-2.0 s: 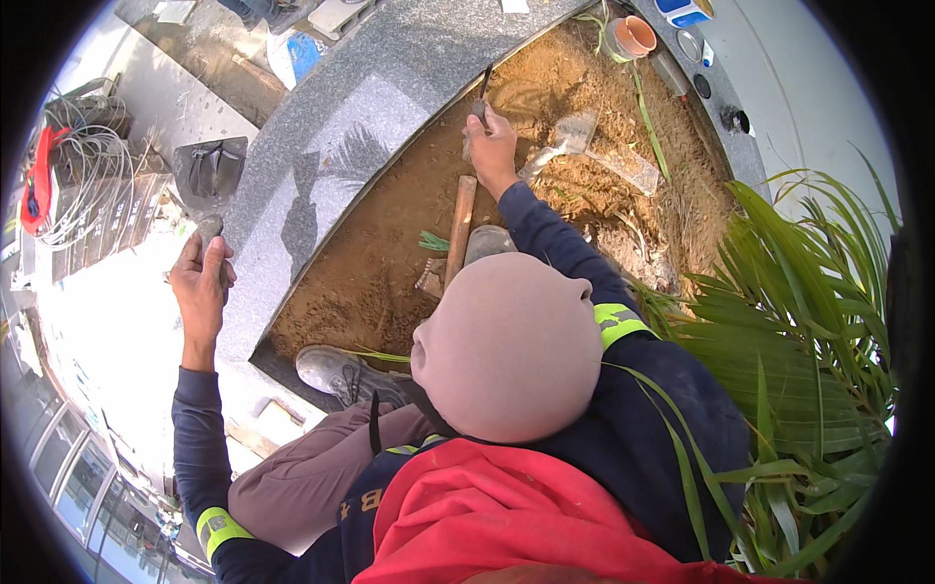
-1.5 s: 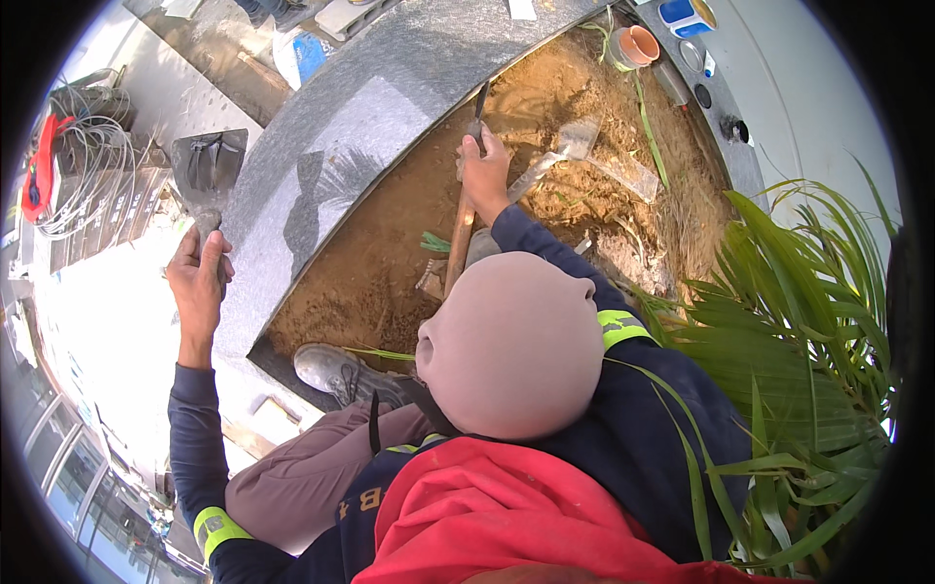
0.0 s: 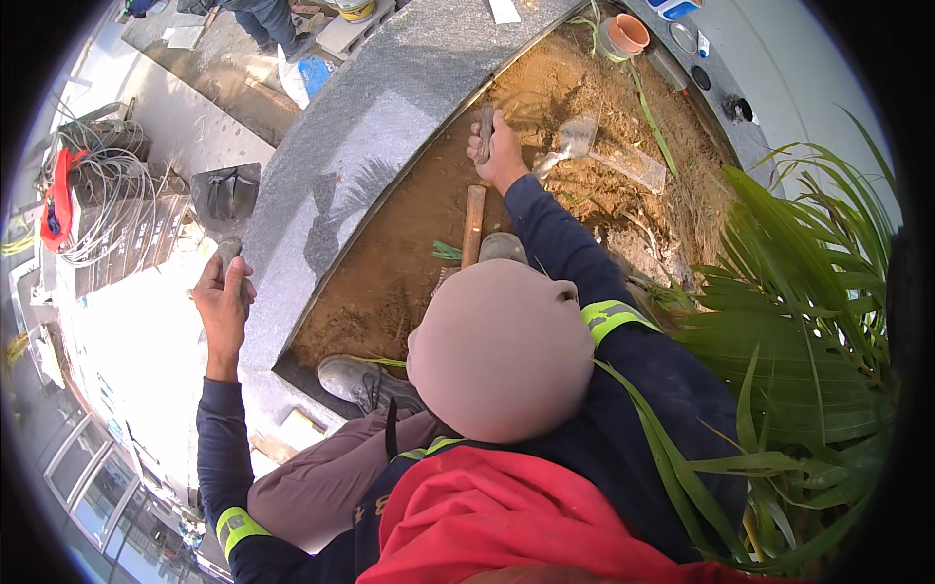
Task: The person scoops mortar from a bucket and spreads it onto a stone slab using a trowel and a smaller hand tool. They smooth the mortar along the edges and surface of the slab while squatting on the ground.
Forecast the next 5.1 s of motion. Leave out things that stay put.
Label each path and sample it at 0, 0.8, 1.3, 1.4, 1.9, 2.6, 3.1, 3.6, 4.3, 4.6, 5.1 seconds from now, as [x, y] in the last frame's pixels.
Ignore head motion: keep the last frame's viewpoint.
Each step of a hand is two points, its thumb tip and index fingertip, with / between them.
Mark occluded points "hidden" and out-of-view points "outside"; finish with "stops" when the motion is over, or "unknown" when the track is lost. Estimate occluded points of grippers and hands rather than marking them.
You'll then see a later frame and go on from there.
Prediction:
wide mortar trowel: [228, 218] [215, 228] [229, 220] [230, 219] [212, 225] [192, 257] [193, 277] stops
narrow putty knife: [486, 120] [582, 51] [525, 88] [503, 105] [487, 97] [474, 135] [442, 156] [459, 137] [443, 160] [420, 185] [517, 112]
left hand: [236, 257]/[244, 265] [229, 263]/[235, 266] [239, 256]/[242, 256] [239, 255]/[242, 256] [224, 259]/[230, 261] [206, 290]/[217, 296] [206, 305]/[219, 312] [206, 303]/[218, 311] [204, 305]/[216, 311] stops
right hand: [500, 110]/[477, 116] [586, 50]/[586, 51] [536, 88]/[539, 81] [511, 107]/[513, 100] [491, 115]/[498, 101] [468, 148]/[474, 130] [432, 161]/[441, 146] [449, 144]/[449, 137] [425, 171]/[432, 157] [409, 190]/[421, 177] [506, 126]/[524, 106]

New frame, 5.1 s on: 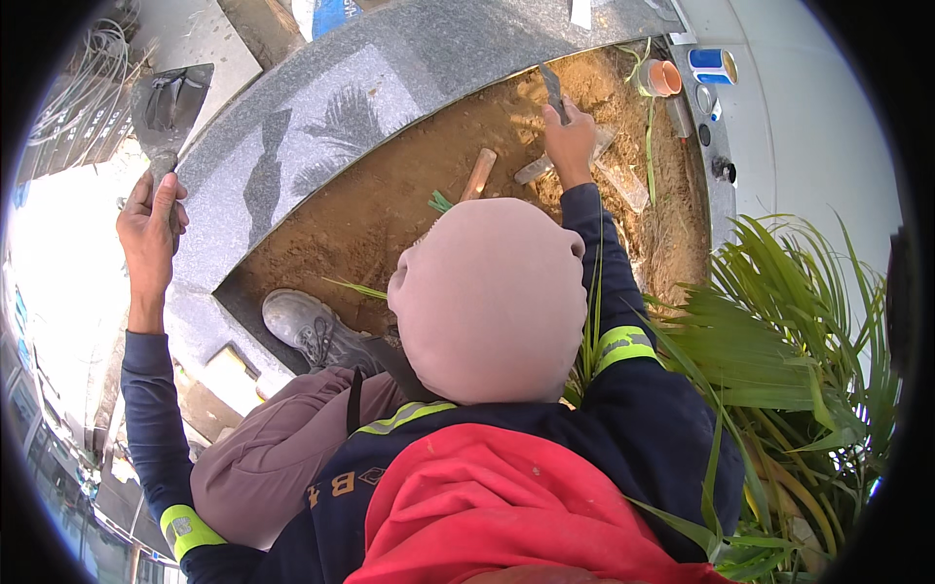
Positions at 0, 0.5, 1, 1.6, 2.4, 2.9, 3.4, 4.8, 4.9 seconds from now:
narrow putty knife: [557, 101] [479, 119] [500, 119] [516, 116] [527, 104] [512, 108] [530, 101] [474, 138] [517, 122]
right hand: [544, 109]/[562, 99] [469, 133]/[482, 113] [484, 134]/[504, 116] [497, 131]/[516, 112] [522, 115]/[533, 100] [506, 117]/[512, 98] [528, 106]/[519, 99] [475, 154]/[476, 139] [514, 139]/[508, 132]

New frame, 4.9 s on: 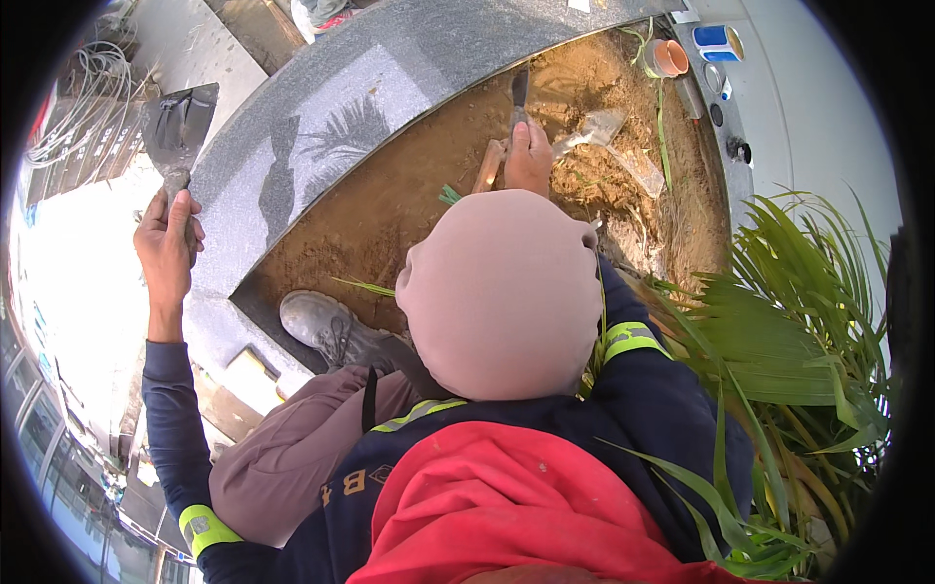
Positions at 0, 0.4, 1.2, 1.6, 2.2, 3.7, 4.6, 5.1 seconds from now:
wide mortar trowel: [177, 152] [175, 157] [175, 160] [182, 158] [180, 160] [202, 146] [180, 159] [185, 154]
narrow putty knife: [519, 111] [454, 138] [516, 78] [573, 77] [544, 81] [276, 59] [458, 145] [468, 121]
left hand: [182, 192]/[192, 203] [181, 193]/[192, 205] [182, 197]/[192, 212] [187, 196]/[197, 212] [187, 199]/[196, 212] [210, 193]/[188, 174] [191, 208]/[185, 197] [196, 204]/[177, 192]
right hand: [516, 128]/[510, 122] [459, 134]/[448, 141] [523, 70]/[513, 71] [569, 77]/[561, 77] [536, 91]/[539, 80] [322, 67]/[279, 49] [451, 163]/[448, 151] [459, 134]/[459, 120]

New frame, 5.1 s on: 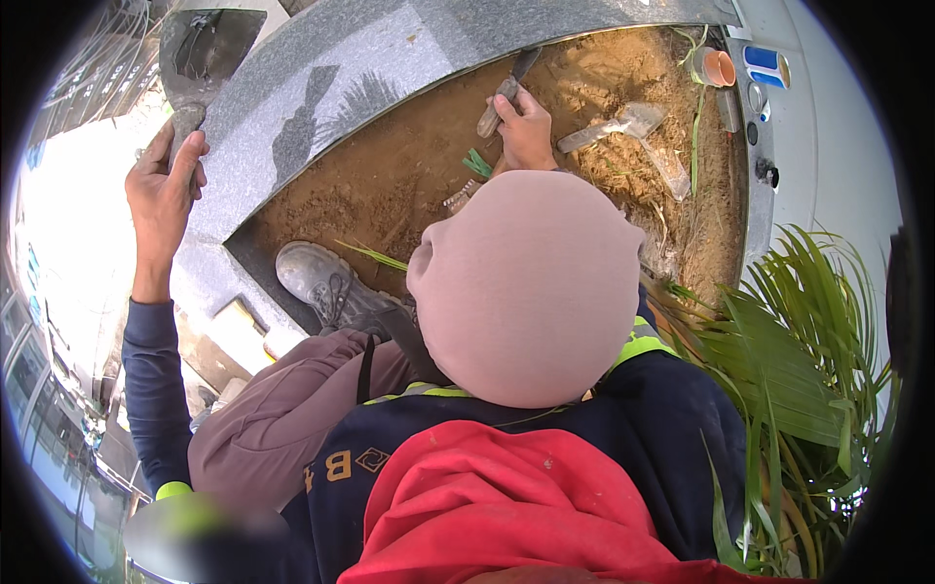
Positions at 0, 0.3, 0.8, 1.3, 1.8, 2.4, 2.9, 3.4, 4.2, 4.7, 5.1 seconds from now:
wide mortar trowel: [196, 80] [199, 80] [194, 83] [190, 81] [184, 85] [177, 87] [166, 80] [169, 85] [178, 80] [188, 79] [173, 92]
narrow putty knife: [508, 88] [495, 94] [475, 114] [490, 87] [431, 107] [440, 109] [442, 131] [594, 64] [445, 115] [496, 108] [451, 135]
left hand: [200, 135]/[181, 122] [201, 134]/[183, 123] [193, 137]/[191, 126] [189, 134]/[188, 126] [185, 136]/[190, 141] [179, 140]/[177, 127] [179, 126]/[167, 113] [175, 135]/[159, 124] [182, 132]/[167, 119] [191, 126]/[175, 112] [180, 133]/[164, 118]
right hand: [497, 99]/[498, 85] [480, 105]/[486, 94] [462, 127]/[477, 110] [476, 95]/[483, 86] [415, 114]/[422, 114] [423, 116]/[433, 107] [451, 143]/[457, 116] [602, 66]/[600, 69] [458, 121]/[461, 109] [505, 121]/[496, 98] [446, 152]/[448, 128]

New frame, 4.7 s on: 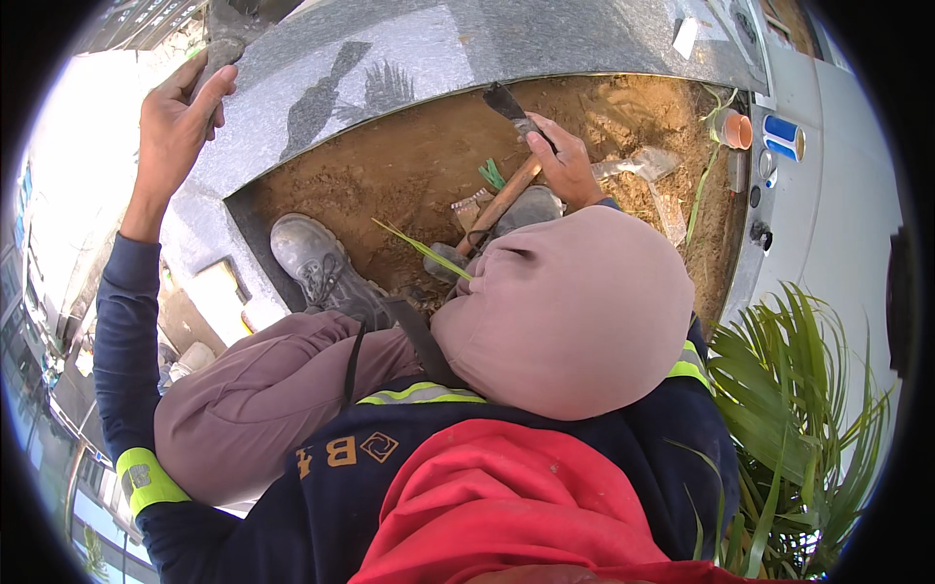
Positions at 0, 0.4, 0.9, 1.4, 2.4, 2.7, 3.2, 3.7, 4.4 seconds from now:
wide mortar trowel: [237, 20] [217, 30] [215, 43] [224, 35] [217, 34] [222, 32] [219, 32] [217, 46] [205, 55]
narrow putty knife: [523, 124] [471, 141] [450, 135] [397, 142] [388, 151] [445, 117] [419, 145] [377, 145] [363, 133]
left hand: [228, 69]/[211, 53] [214, 73]/[198, 55] [215, 81]/[200, 63] [216, 86]/[199, 69] [208, 88]/[198, 74] [213, 86]/[202, 69] [211, 88]/[196, 71] [213, 96]/[199, 78] [207, 102]/[195, 80]
right hand: [529, 138]/[525, 115] [463, 156]/[470, 133] [434, 151]/[441, 132] [378, 152]/[384, 148] [374, 162]/[378, 153] [422, 123]/[426, 122] [399, 157]/[404, 148] [357, 161]/[365, 160] [340, 141]/[350, 139]

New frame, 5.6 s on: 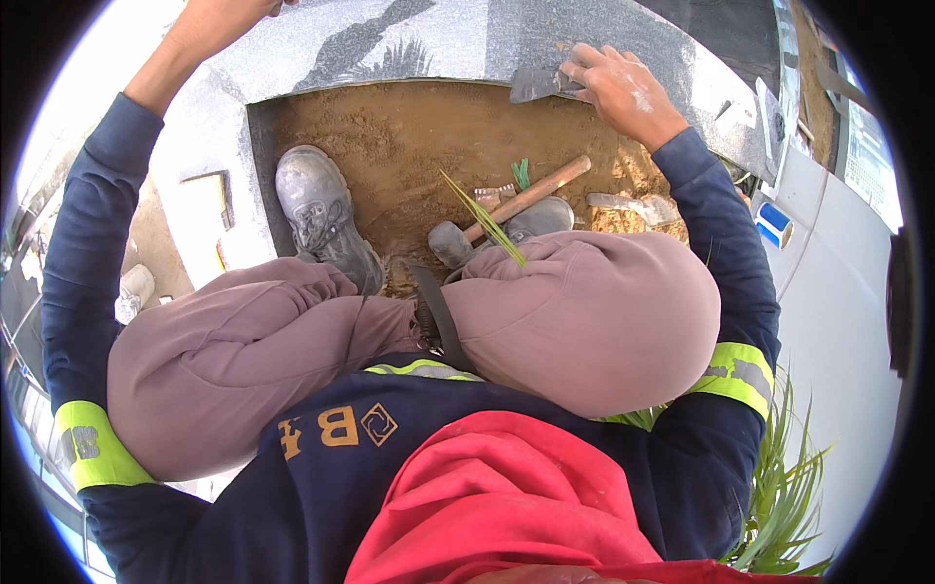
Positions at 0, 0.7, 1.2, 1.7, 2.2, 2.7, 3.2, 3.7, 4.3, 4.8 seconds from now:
narrow putty knife: [558, 82] [672, 127] [581, 137] [539, 121] [479, 116] [420, 122] [552, 62] [550, 3] outside outside
left hand: outside outside outside outside outside outside outside [362, 21]/outside outside/[438, 11] [96, 111]/[80, 114]
right hand: [584, 89]/[568, 65] [681, 143]/[680, 117] [576, 146]/[564, 137] [527, 128]/[522, 124] [465, 121]/[462, 127] [407, 138]/[414, 142] [556, 96]/[556, 59] [561, 43]/outside outside [629, 4]/outside

